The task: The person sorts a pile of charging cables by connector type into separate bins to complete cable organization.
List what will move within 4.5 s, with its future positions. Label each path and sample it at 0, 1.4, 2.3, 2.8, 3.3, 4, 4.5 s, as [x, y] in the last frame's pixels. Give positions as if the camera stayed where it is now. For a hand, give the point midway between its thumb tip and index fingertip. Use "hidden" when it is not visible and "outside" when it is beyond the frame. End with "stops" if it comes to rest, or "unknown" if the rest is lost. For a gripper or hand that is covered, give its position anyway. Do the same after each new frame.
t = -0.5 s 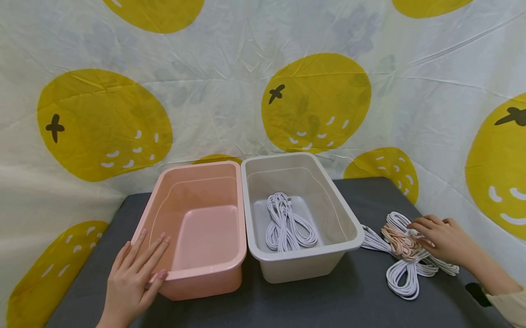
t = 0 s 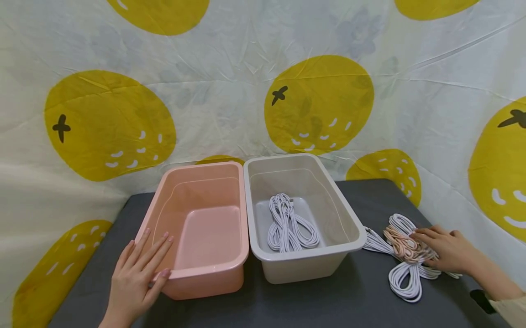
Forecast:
coiled white charging cable: [413, 268] [414, 267] [421, 270] [421, 269] [421, 269] [424, 263] [427, 247]
right hand: [424, 251] [430, 258] [438, 266] [434, 263] [437, 266] [445, 261] [448, 249]

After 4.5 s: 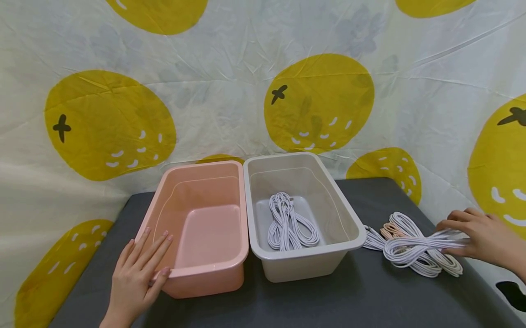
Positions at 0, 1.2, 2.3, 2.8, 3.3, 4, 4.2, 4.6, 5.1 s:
coiled white charging cable: [426, 245] [400, 187] [329, 173] [305, 178] [290, 190] [301, 218] stops
right hand: [448, 247] [421, 188] [341, 173] [317, 175] [301, 174] [319, 176] [326, 177] [350, 178] [386, 190]

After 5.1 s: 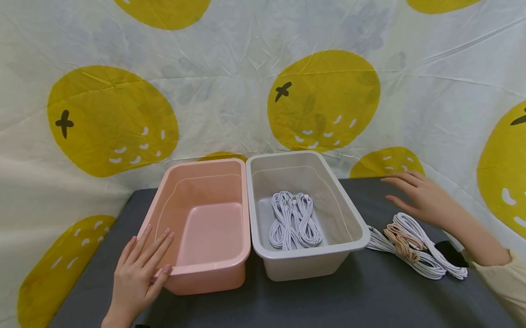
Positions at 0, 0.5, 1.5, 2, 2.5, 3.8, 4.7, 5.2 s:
coiled white charging cable: [430, 244] [430, 244] [430, 244] [429, 244] [429, 243] [436, 238] [429, 214] [415, 195]
right hand: [391, 191] [418, 206] [429, 235] [428, 245] [430, 245] [443, 240] [434, 215] [421, 196]

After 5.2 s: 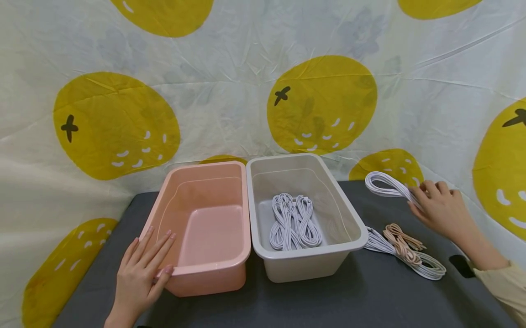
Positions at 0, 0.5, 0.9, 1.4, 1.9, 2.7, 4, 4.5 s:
coiled white charging cable: [407, 193] [387, 180] [369, 175] [343, 174] [320, 176] [293, 180] [277, 212] [277, 212]
right hand: [418, 197] [396, 183] [378, 176] [352, 175] [329, 178] [303, 177] [332, 178] [358, 185]

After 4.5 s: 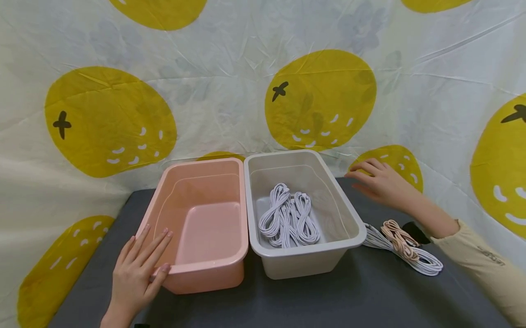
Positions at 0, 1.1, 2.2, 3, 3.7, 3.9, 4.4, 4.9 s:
right hand: [357, 183] [379, 227] [370, 239] [370, 237] [374, 235] [376, 232] [384, 226] [381, 223]

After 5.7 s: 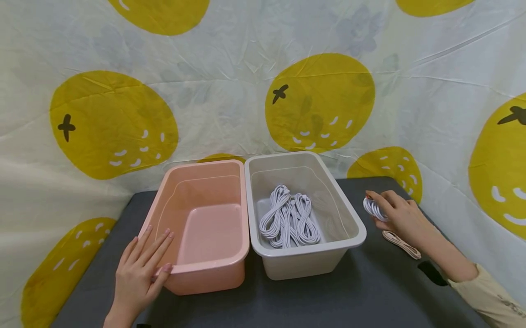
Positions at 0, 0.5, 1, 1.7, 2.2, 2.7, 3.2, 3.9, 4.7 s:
coiled white charging cable: [395, 219] [397, 198] [377, 182] [337, 168] [307, 167] [291, 215] stops
right hand: [376, 209] [368, 196] [344, 191] [314, 193] [295, 194] [296, 196] [309, 195] [348, 188] [398, 207]

